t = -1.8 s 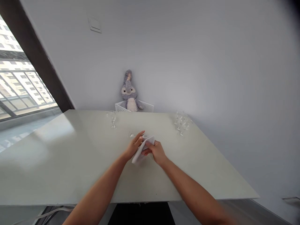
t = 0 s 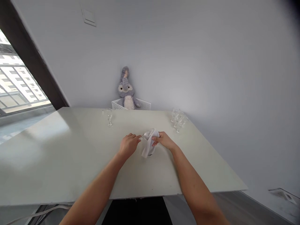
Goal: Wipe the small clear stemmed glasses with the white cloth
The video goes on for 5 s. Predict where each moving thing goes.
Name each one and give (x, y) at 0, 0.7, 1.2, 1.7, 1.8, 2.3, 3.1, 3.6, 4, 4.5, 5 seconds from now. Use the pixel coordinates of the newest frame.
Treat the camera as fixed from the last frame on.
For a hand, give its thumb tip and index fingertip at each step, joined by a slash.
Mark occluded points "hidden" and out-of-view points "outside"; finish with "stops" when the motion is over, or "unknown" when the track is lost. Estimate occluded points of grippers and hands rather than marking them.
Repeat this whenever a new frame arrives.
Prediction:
white cloth: (149, 143) (149, 137) (150, 135) (148, 138) (146, 134) (142, 153) (142, 153) (142, 153) (142, 153) (142, 153) (136, 141)
small clear stemmed glass: (145, 137) (148, 135) (149, 131) (145, 130) (141, 132) (135, 135) (137, 135) (183, 129) (187, 129) (185, 131) (185, 131)
left hand: (140, 140)/(142, 137) (144, 143)/(146, 142) (144, 140)/(145, 134) (143, 137)/(143, 132) (142, 135)/(139, 129) (131, 134)/(139, 131) (139, 137)/(135, 127) (144, 140)/(146, 139) (142, 138)/(144, 139) (113, 131)/(113, 131) (103, 121)/(107, 122)
right hand: (153, 138)/(151, 139) (151, 133)/(149, 135) (156, 131)/(148, 133) (147, 137)/(147, 137) (146, 139)/(146, 137) (143, 146)/(139, 148) (144, 140)/(145, 137) (179, 136)/(179, 140) (184, 135)/(182, 137) (155, 153)/(153, 154) (137, 148)/(136, 149)

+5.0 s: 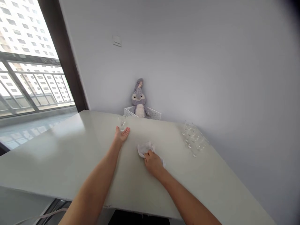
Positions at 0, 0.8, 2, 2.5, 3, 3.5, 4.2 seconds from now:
white cloth: (146, 150) (157, 142) (151, 155) (154, 153) (158, 147) stops
small clear stemmed glass: (122, 125) (148, 141) (147, 143) (152, 146) (156, 144) (156, 144) (157, 140)
left hand: (117, 127)/(120, 127) (148, 140)/(146, 137) (150, 142)/(151, 136) (149, 146)/(151, 143) (146, 145)/(146, 148) (150, 150)/(150, 151) (151, 147)/(153, 140)
right hand: (147, 157)/(145, 158) (157, 148)/(158, 139) (156, 148)/(152, 150) (160, 144)/(157, 147) (162, 148)/(160, 148) (158, 146)/(155, 144) (157, 146)/(154, 146)

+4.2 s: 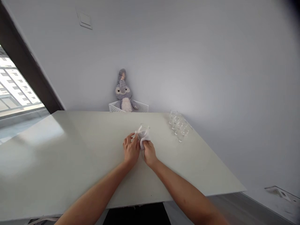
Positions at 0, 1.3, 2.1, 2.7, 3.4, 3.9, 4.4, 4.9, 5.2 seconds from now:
white cloth: (143, 138) (130, 155) (135, 163) (135, 163) (132, 162) (144, 157) (145, 172) stops
small clear stemmed glass: (142, 133) (116, 134) (181, 142) (192, 139) (196, 139) stops
left hand: (138, 141)/(140, 134) (123, 134)/(115, 131) (148, 150)/(145, 135) (142, 142)/(138, 132) (134, 152)/(141, 150) (121, 159)/(125, 160) (128, 161)/(132, 159) (128, 162)/(132, 158) (126, 161)/(128, 161)
right hand: (143, 140)/(140, 139) (128, 153)/(126, 156) (171, 146)/(170, 147) (185, 146)/(188, 150) (140, 159)/(140, 159) (166, 162)/(161, 161) (162, 162)/(160, 163) (160, 165)/(157, 167) (161, 168)/(155, 159)

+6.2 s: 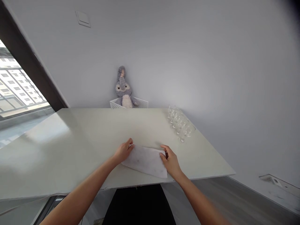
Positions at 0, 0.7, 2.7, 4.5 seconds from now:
white cloth: (146, 161) (145, 159) (137, 139) (150, 167)
small clear stemmed glass: (191, 130) (191, 130) (191, 130) (182, 123)
left hand: (133, 145)/(133, 145) (131, 152)/(131, 153) (120, 175)/(118, 181) unknown
right hand: (162, 154)/(161, 147) (162, 157)/(156, 152) (134, 142)/(132, 136) (177, 131)/(179, 128)

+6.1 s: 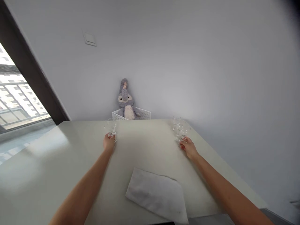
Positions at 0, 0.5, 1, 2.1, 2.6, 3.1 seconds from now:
small clear stemmed glass: (182, 133) (158, 141) (122, 141) hidden hidden hidden
small clear stemmed glass: hidden (179, 129) (179, 128) hidden (102, 157) (103, 150)
small clear stemmed glass: hidden hidden hidden (175, 123) (176, 123) (152, 137)
left hand: (115, 135)/(112, 133) (115, 139)/(112, 135) (118, 152)/(116, 144) unknown
right hand: (181, 141)/(184, 137) (157, 146)/(157, 142) (177, 132)/(181, 128) (139, 147)/(137, 143) (173, 127)/(176, 124) (149, 143)/(148, 142)

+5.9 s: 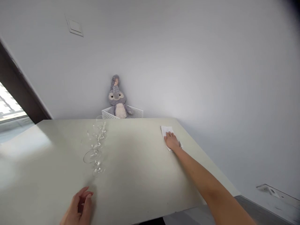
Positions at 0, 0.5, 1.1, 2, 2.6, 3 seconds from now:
white cloth: (169, 136) (132, 158) (190, 174) (132, 154) (133, 161) (128, 167)
small clear stemmed glass: (94, 161) (94, 161) (94, 161) (126, 142) (126, 146) (126, 149)
right hand: (165, 137)/(167, 133) (128, 162)/(126, 153) (184, 178)/(182, 166) (135, 143)/(134, 137) (131, 152)/(129, 152) (127, 159)/(127, 157)

